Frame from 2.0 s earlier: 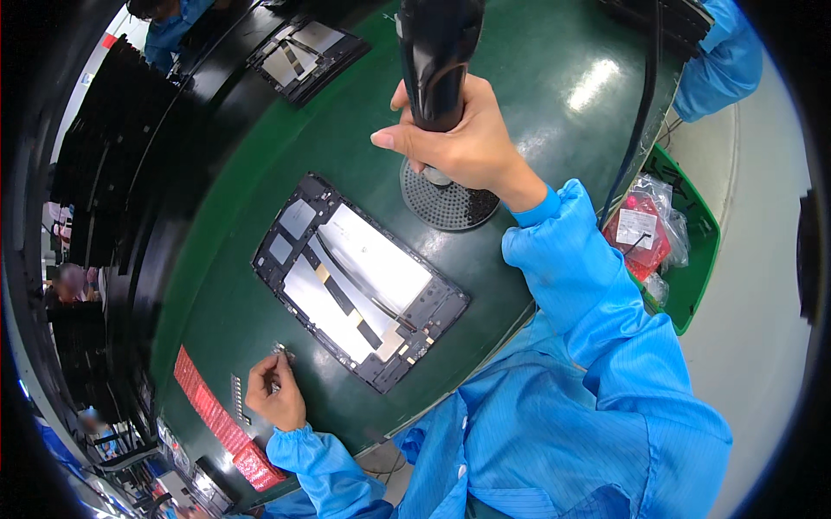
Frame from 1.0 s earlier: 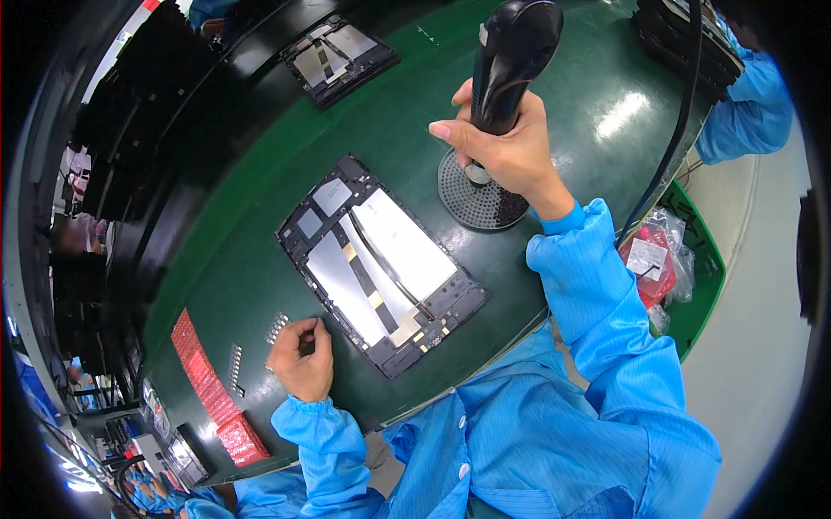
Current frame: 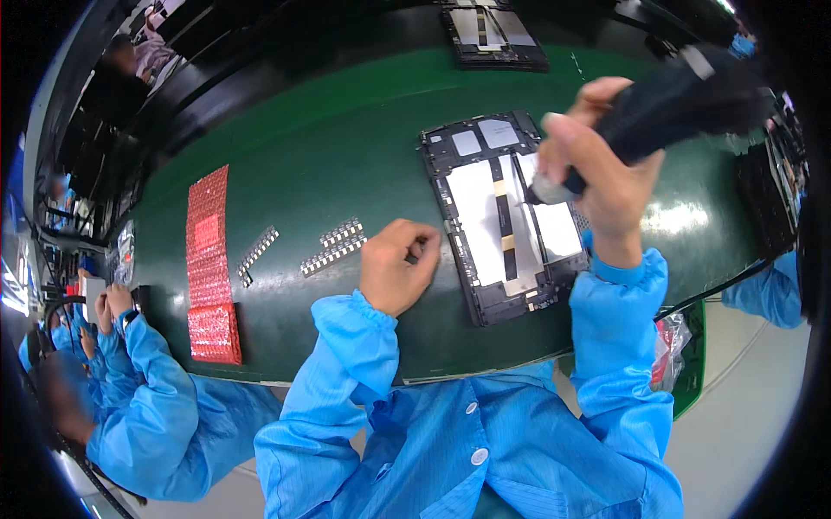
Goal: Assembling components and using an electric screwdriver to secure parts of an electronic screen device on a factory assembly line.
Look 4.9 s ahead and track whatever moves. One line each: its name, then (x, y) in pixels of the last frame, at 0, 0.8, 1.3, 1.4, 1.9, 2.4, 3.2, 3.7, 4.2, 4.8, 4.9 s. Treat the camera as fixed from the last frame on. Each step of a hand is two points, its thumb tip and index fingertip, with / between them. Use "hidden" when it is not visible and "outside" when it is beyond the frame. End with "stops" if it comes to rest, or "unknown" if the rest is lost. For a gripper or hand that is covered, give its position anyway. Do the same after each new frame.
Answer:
black electric screwdriver: (649, 119) (487, 66) (536, 66) (619, 102) (668, 149) (647, 153) (583, 139) (572, 138) (547, 129) (534, 145) (525, 151)
open tablet screen assembly: (504, 214) (504, 214) (504, 214) (504, 214) (470, 212) (336, 103) (357, 35) stops
open tablet screen assembly: (493, 32) (493, 32) (493, 32) (493, 32) (493, 32) (493, 32) (493, 32) (493, 32) (493, 32) (357, 50) (365, 55)
left hand: (432, 239)/(429, 236) (372, 216)/(384, 202) (372, 210)/(377, 192) (389, 215)/(388, 192) (493, 314)/(493, 277) (336, 157)/(325, 136) unknown
right hand: (555, 122)/(578, 90) (409, 119)/(428, 93) (445, 102)/(466, 78) (543, 95)/(562, 76) (618, 131)/(638, 117) (569, 160)/(591, 138) (536, 166)/(555, 146) (534, 168)/(554, 151) (524, 161)/(547, 146) (523, 166)/(541, 150) (527, 170)/(544, 152)

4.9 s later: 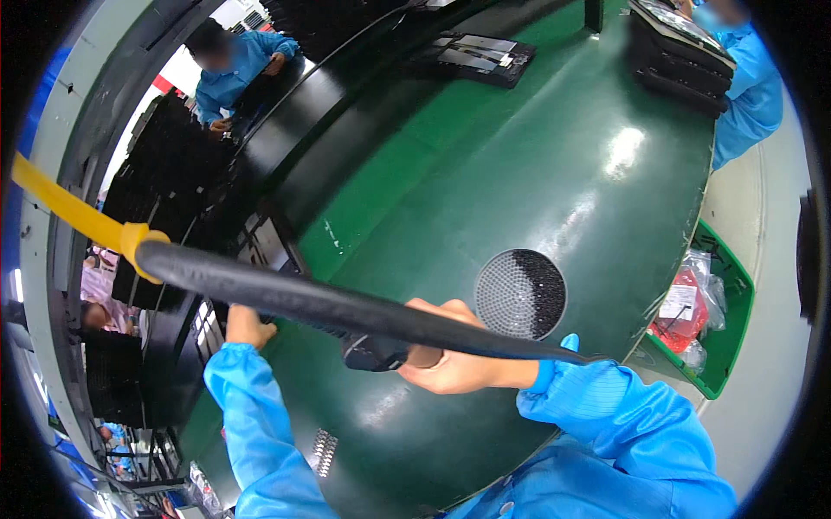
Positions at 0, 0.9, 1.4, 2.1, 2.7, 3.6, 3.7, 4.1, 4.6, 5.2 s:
black electric screwdriver: (383, 350) (445, 240) (449, 255) (524, 215) (497, 201) (524, 221) (523, 231) (399, 382) (288, 361) (288, 387)
open tablet screen assembly: (269, 250) (379, 369) (403, 393) (421, 386) stops
left hand: (266, 323)/(263, 297) (422, 455)/(399, 430) (355, 423)/(334, 381) (389, 421)/(362, 384) (365, 406)/(360, 392) (367, 404)/(365, 401) (365, 396)/(364, 393) (365, 389)/(360, 392) (369, 393)/(369, 393) (370, 392)/(369, 391)
right hand: (396, 362)/(400, 336) (404, 327)/(415, 297) (394, 335)/(401, 297) (441, 287)/(450, 238) (436, 265)/(449, 230) (455, 261)/(464, 220) (455, 266)/(462, 222) (357, 407)/(347, 361) (292, 410)/(280, 384) (299, 428)/(288, 407)

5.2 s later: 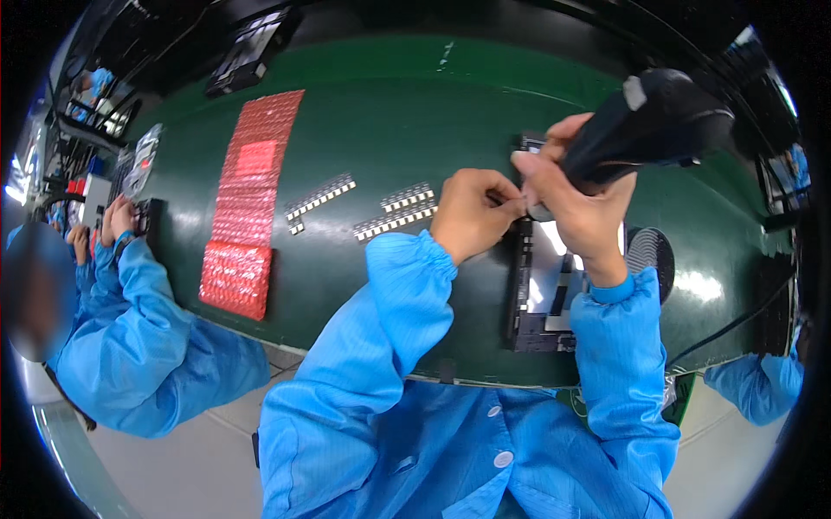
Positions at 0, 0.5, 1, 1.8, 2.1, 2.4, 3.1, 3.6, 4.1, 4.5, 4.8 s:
black electric screwdriver: (623, 132) (606, 112) (732, 214) (723, 196) (719, 200) (719, 200) (666, 138) (652, 124) (633, 115) (642, 122) (735, 210)
small metal clip: hidden hidden hidden (458, 211) (483, 223) (471, 211) (437, 177) hidden hidden hidden hidden
left hand: (521, 205)/(514, 203) (381, 223)/(365, 200) (377, 205)/(367, 194) (450, 217)/(448, 210) (473, 228)/(474, 220) (486, 232)/(487, 227) (447, 183)/(441, 170) (449, 182)/(448, 173) (431, 186)/(450, 174) (455, 194)/(459, 176) (544, 364)/(565, 319)
right hand: (518, 160)/(542, 133) (548, 150)/(579, 121) (693, 188)/(705, 188) (680, 179)/(691, 181) (676, 181)/(689, 181) (676, 182)/(689, 182) (569, 143)/(593, 124) (557, 127)/(580, 112) (534, 127)/(558, 113) (545, 126)/(571, 113) (678, 169)/(701, 163)

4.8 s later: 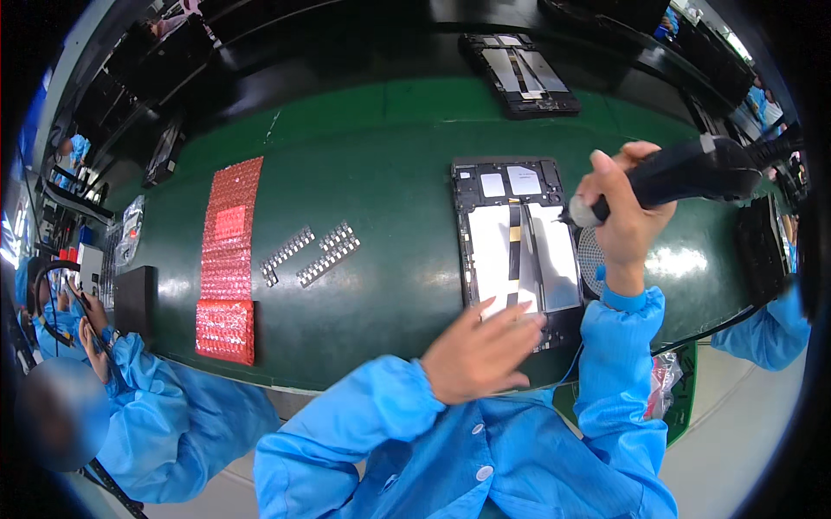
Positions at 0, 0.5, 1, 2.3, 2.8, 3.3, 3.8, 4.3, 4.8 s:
black electric screwdriver: (669, 178) (647, 212) (588, 230) (700, 205) (694, 196) (683, 186) (680, 184) (673, 174) (689, 191)
open tablet screen assembly: (517, 249) (428, 152) (298, 100) stops
open tablet screen assembly: (522, 74) (522, 74) (522, 74) (491, 219) (502, 236) (512, 233) (517, 232) (526, 236) (526, 236)
left hand: (516, 371)/(525, 326) (418, 235)/(417, 205) (477, 151)/(483, 114) (477, 322)/(503, 272) (461, 336)/(448, 280) (513, 339)/(526, 283) (530, 343)/(538, 295) (439, 217)/(435, 195) (440, 214)/(440, 207)
right hand: (598, 158)/(622, 145) (588, 206)/(609, 190) (545, 246)/(554, 215) (650, 204)/(657, 168) (641, 189)/(655, 183) (633, 180)/(647, 175) (629, 180)/(644, 178) (625, 174)/(639, 167) (634, 182)/(646, 174)

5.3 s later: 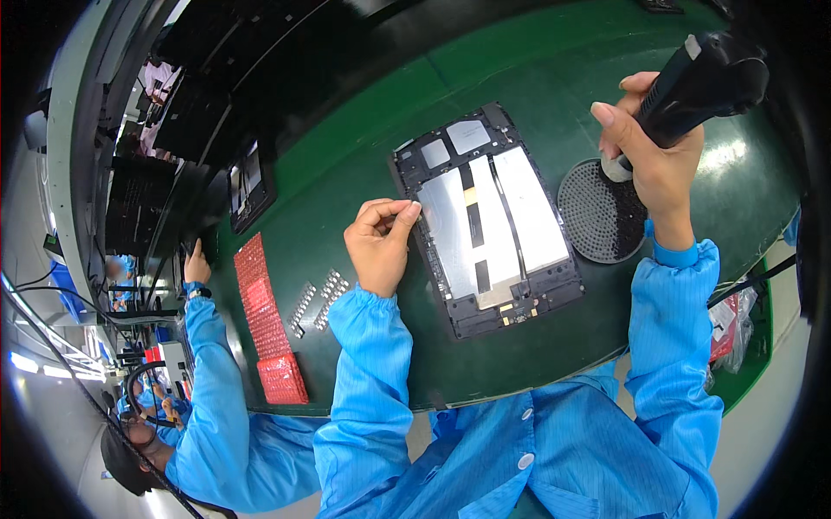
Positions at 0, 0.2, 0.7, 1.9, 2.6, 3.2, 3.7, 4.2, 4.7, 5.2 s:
black electric screwdriver: (682, 97) (686, 99) (689, 118) (430, 180) (411, 183) (663, 95) (641, 89) (554, 134) (400, 148) (384, 170)
open tablet screen assembly: (486, 222) (486, 222) (491, 226) (512, 252) stops
left hand: (415, 208)/(409, 206) (417, 207)/(411, 204) (432, 215)/(393, 156) (453, 233)/(408, 181) (341, 300)/(323, 289) (373, 294)/(364, 288) (412, 254)/(400, 251) (417, 234)/(407, 227) (391, 225)/(389, 223) (381, 225)/(376, 216)
right hand: (602, 109)/(618, 87) (606, 109)/(621, 87) (609, 121)/(632, 89) (382, 243)/(378, 210) (390, 226)/(378, 206) (701, 95)/(612, 71) (667, 85)/(592, 76) (704, 139)/(446, 93) (425, 138)/(371, 151) (401, 205)/(365, 182)

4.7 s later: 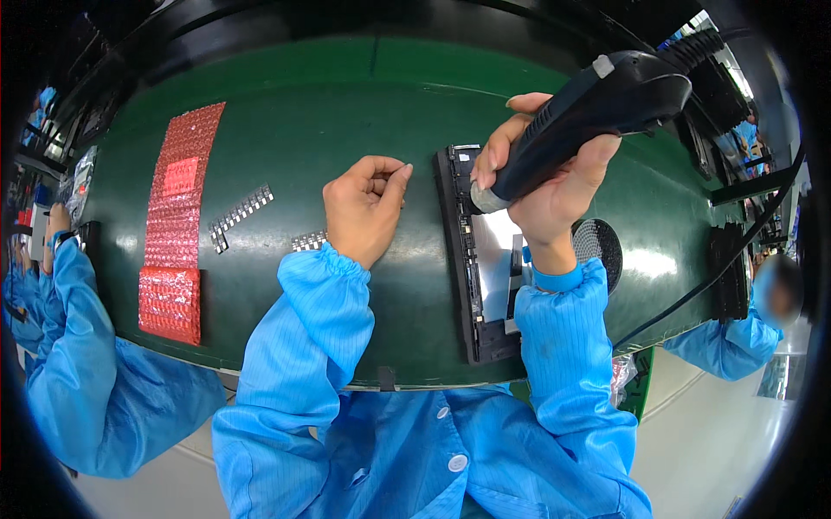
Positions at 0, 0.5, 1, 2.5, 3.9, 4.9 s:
black electric screwdriver: (571, 127) (575, 135) (565, 131) (664, 190) (677, 197) (680, 206)
open tablet screen assembly: (500, 253) (500, 253) (500, 253) (428, 30) (371, 33) (371, 33)
open tablet screen assembly: (681, 131) (681, 131) (681, 131) (681, 131) (554, 217) (533, 238)
left hand: (408, 172)/(400, 169) (405, 166)/(400, 154) (398, 176)/(418, 165) (454, 84)/(446, 48) (437, 292)/(467, 257) (492, 319)/(505, 312)
right hand: (627, 147)/(508, 101) (613, 178)/(488, 120) (596, 142)/(500, 113) (650, 195)/(667, 194) (657, 198)/(671, 202) (637, 189)/(650, 190)

